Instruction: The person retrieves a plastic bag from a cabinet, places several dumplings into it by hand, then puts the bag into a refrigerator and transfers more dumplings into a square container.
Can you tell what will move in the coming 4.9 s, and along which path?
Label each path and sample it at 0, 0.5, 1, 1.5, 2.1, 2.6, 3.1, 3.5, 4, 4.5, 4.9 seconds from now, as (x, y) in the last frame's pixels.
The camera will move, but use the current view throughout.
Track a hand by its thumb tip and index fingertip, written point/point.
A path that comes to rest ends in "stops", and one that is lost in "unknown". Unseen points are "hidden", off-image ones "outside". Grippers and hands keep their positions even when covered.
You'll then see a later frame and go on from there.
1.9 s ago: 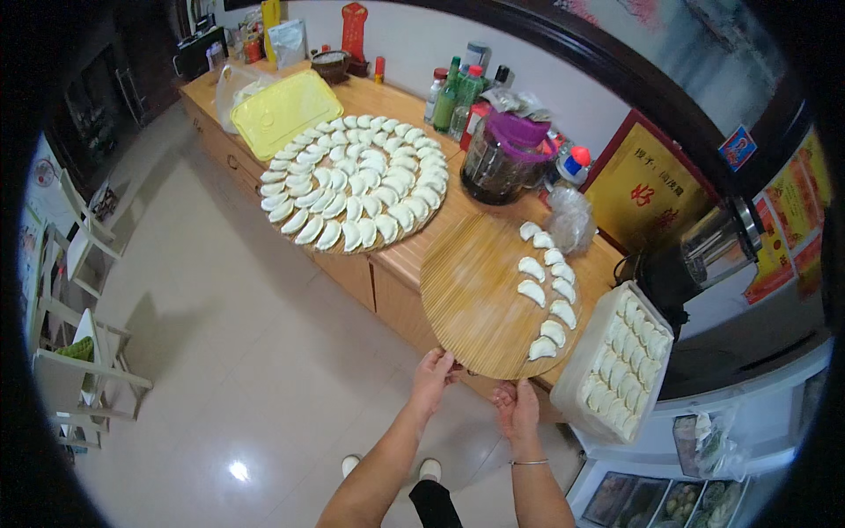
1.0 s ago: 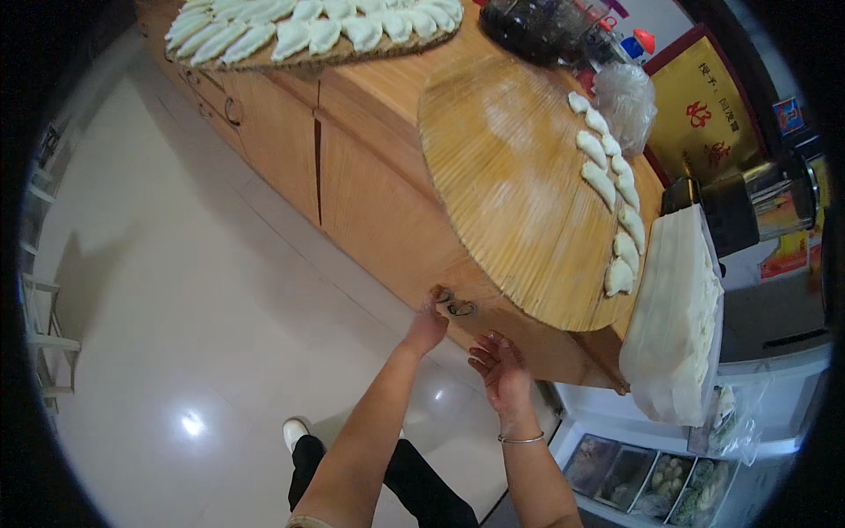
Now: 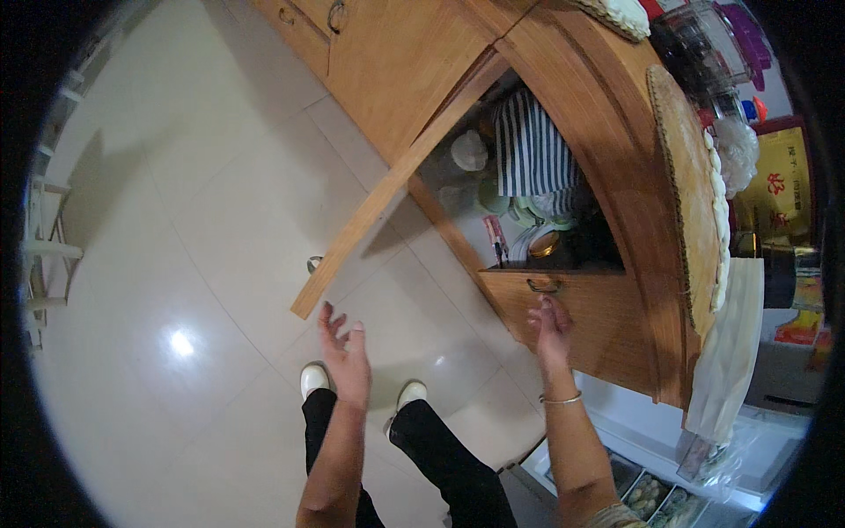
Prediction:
wooden cabinet door with metal handle: (389, 191) (389, 191) (389, 191) (389, 191) (389, 191) (389, 191) (389, 191) (418, 169) (483, 217) hidden hidden
wooden cabinet door with metal handle: (574, 317) (546, 339) (544, 414) (544, 414) (544, 414) (598, 412) (551, 354) (673, 386) stops
large clear plastic bag: hidden hidden hidden hidden (621, 363) (510, 449) (265, 492) hidden (104, 472) (596, 447) (478, 494)
left hand: (359, 326)/(331, 306) (457, 370)/(448, 348) (502, 426)/(515, 415) (531, 465)/(533, 439) (520, 438)/(460, 411) (438, 458)/(431, 438) outside unknown
right hand: (544, 303)/(543, 295) (525, 340)/(541, 318) (492, 491)/(491, 471) (597, 365)/(604, 349) (618, 407)/(603, 394) (619, 428)/(608, 417) (491, 329)/(484, 328) (297, 337)/(315, 278) (460, 331)/(454, 321) outside/(690, 514) (482, 504)/(468, 463)

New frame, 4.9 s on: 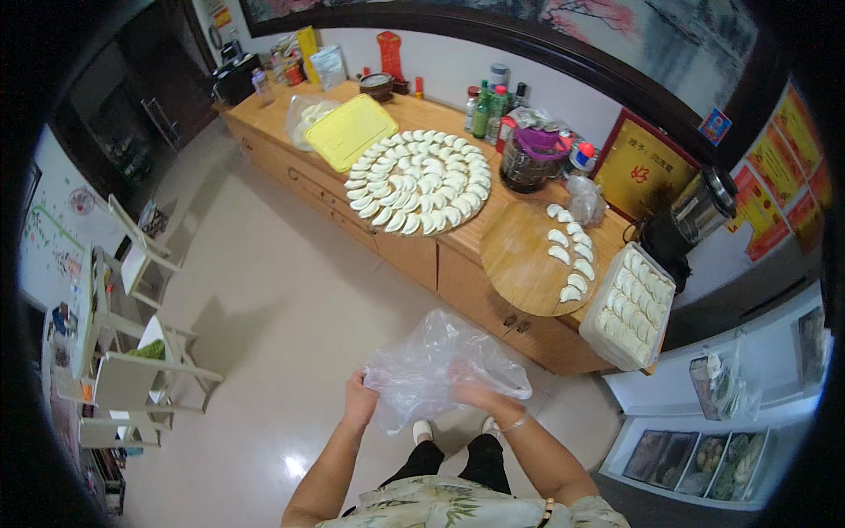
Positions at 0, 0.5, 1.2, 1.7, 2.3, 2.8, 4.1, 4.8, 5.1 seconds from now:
large clear plastic bag: (438, 370) (471, 373) (468, 379) (469, 372) (429, 329) (440, 283) (438, 170) (432, 254) (419, 298)
plastic bag with red print: hidden hidden hidden hidden (499, 341) (582, 290) (602, 115) (571, 120) (571, 120)
small crumpled clear plastic bag: hidden hidden hidden hidden hidden hidden (621, 56) (480, 157) (480, 157)
left hand: (385, 385)/(381, 371) (388, 393)/(391, 370) (445, 340)/(450, 334) (427, 349)/(439, 347) (373, 290)/(380, 293) (400, 264)/(411, 254) (358, 185)/(373, 172) (361, 233)/(377, 224) (303, 273)/(317, 269)
right hand: (449, 383)/(447, 375) (542, 359)/(526, 359) (470, 391)/(473, 371) (464, 375)/(468, 360) (534, 325)/(526, 315) (610, 269)/(594, 257) (618, 104)/(621, 99) (514, 252)/(517, 225) (486, 267)/(488, 274)

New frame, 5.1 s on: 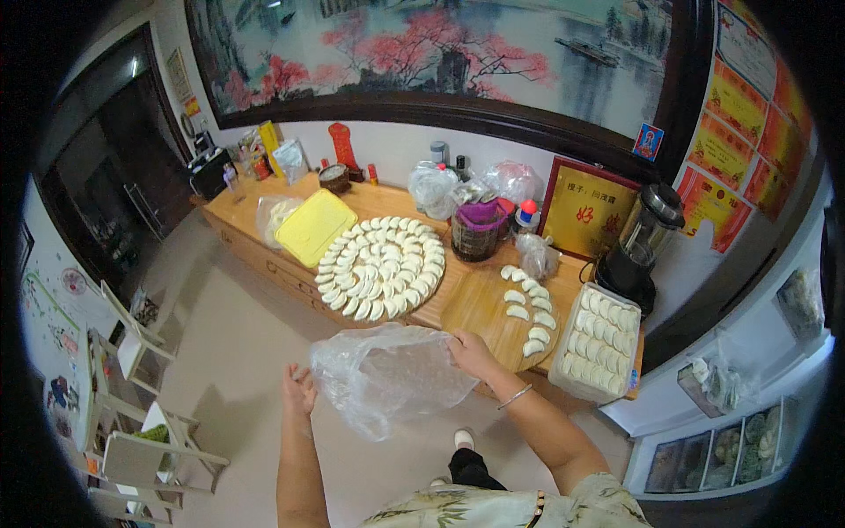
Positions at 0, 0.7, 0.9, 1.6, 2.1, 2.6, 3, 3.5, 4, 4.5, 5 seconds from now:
large clear plastic bag: (389, 376) (373, 378) (412, 444) outside outside (483, 517) (522, 425) (509, 383) outside (511, 523) (519, 493)
left hand: (289, 363)/(302, 358) (313, 424)/(310, 418) (365, 458)/(367, 447) (362, 523)/(370, 514) (308, 526)/(316, 527) outside (404, 425)/(397, 418) (397, 430)/(399, 420) (429, 478)/(438, 471) (429, 474)/(440, 467) (423, 507)/(423, 495)
right hand: (445, 341)/(448, 346) (490, 442)/(502, 427) (491, 457)/(494, 456) (645, 527)/(645, 521) outside outside (561, 472)/(589, 456) (572, 454)/(578, 445) (612, 514)/(621, 507) (595, 519)/(609, 516) (581, 491)/(590, 485)

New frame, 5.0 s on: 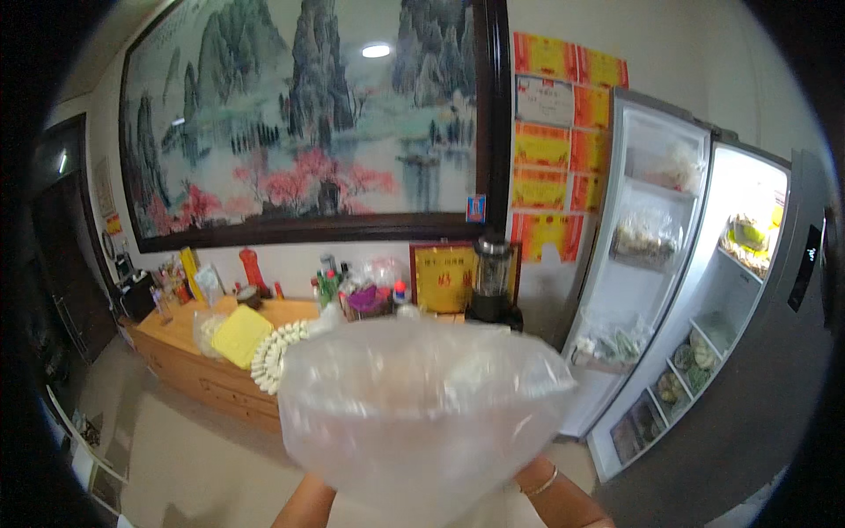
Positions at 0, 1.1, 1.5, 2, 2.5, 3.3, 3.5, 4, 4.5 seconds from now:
large clear plastic bag: (422, 409) (412, 506) (443, 466) (431, 435) (398, 423) (335, 400) (333, 393) (358, 382) (345, 403)
white dumpling: (436, 360) (436, 360) (436, 360) (436, 360) (436, 360) (436, 360) (433, 356) (427, 347) (387, 350)
left hand: (363, 431)/(359, 416) (340, 472)/(342, 470) (370, 478)/(375, 479) (359, 436)/(369, 433) (317, 424)/(331, 428) (291, 412)/(297, 409) (290, 400)/(298, 397) (310, 391)/(314, 393) (298, 420)/(303, 422)
right hand: (476, 409)/(480, 404) (483, 510)/(490, 511) (530, 432)/(516, 426) (497, 425)/(490, 430) (449, 402)/(444, 409) (442, 367)/(437, 366) (441, 369)/(440, 368) (428, 358)/(430, 354) (391, 354)/(386, 355)

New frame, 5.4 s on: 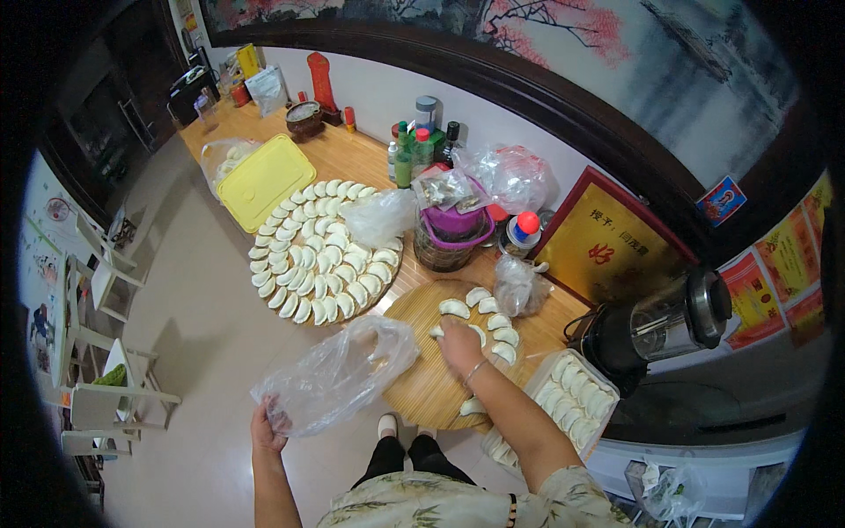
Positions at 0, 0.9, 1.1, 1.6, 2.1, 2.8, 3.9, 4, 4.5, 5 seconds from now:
large clear plastic bag: (337, 376) (342, 375) (344, 379) (338, 379) (333, 381) (373, 395) (453, 380) stops
grey refrigerator door with shelves: (700, 482) (700, 482) (700, 482) (700, 482) (700, 482) (700, 482) (700, 482) (700, 482) (765, 442) hidden
white dumpling: hidden (464, 301) (442, 292) stops
white dumpling: (473, 407) (473, 407) (473, 407) (473, 406) (448, 336) (416, 299) stops
left hand: (265, 397)/(273, 398) (271, 398)/(281, 398) (274, 407)/(280, 407) (267, 399)/(274, 399) (264, 404)/(271, 405) (309, 388)/(337, 398) (589, 402)/(601, 372) (637, 439)/(659, 410) (729, 392)/(719, 382) (686, 488)/(692, 477)
right hand: (442, 338)/(446, 325) (468, 311)/(466, 299) (448, 289)/(441, 284) (473, 395)/(474, 388) (451, 346)/(453, 334) (403, 410)/(406, 400) (607, 520)/(610, 514) outside/(608, 525) outside outside

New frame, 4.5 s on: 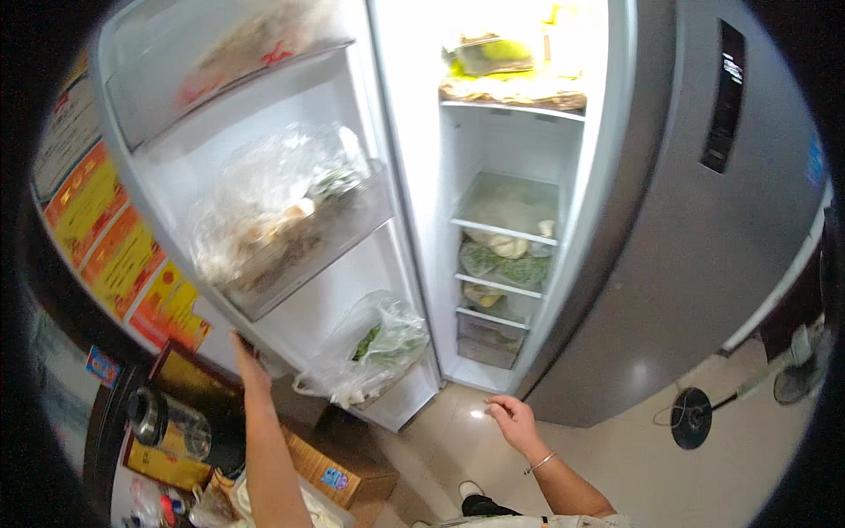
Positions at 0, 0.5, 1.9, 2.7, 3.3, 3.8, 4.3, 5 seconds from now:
grey refrigerator door with shelves: (284, 238) (310, 261) (440, 215) (296, 431) stops
white dumpling: hidden hidden hidden (248, 496) (248, 496) (255, 488) (242, 502) outside
left hand: (232, 332)/(244, 326) (321, 384)/(310, 376) (514, 362)/(499, 319) outside outside (259, 482)/(259, 487) (250, 499)/(252, 495) outside
right hand: (492, 407)/(489, 402) (483, 460)/(477, 448) (562, 387)/(558, 377) (285, 505)/(282, 497) (271, 485)/(259, 471) (274, 489)/(263, 477) (257, 495)/(256, 491) (261, 491)/(266, 486)

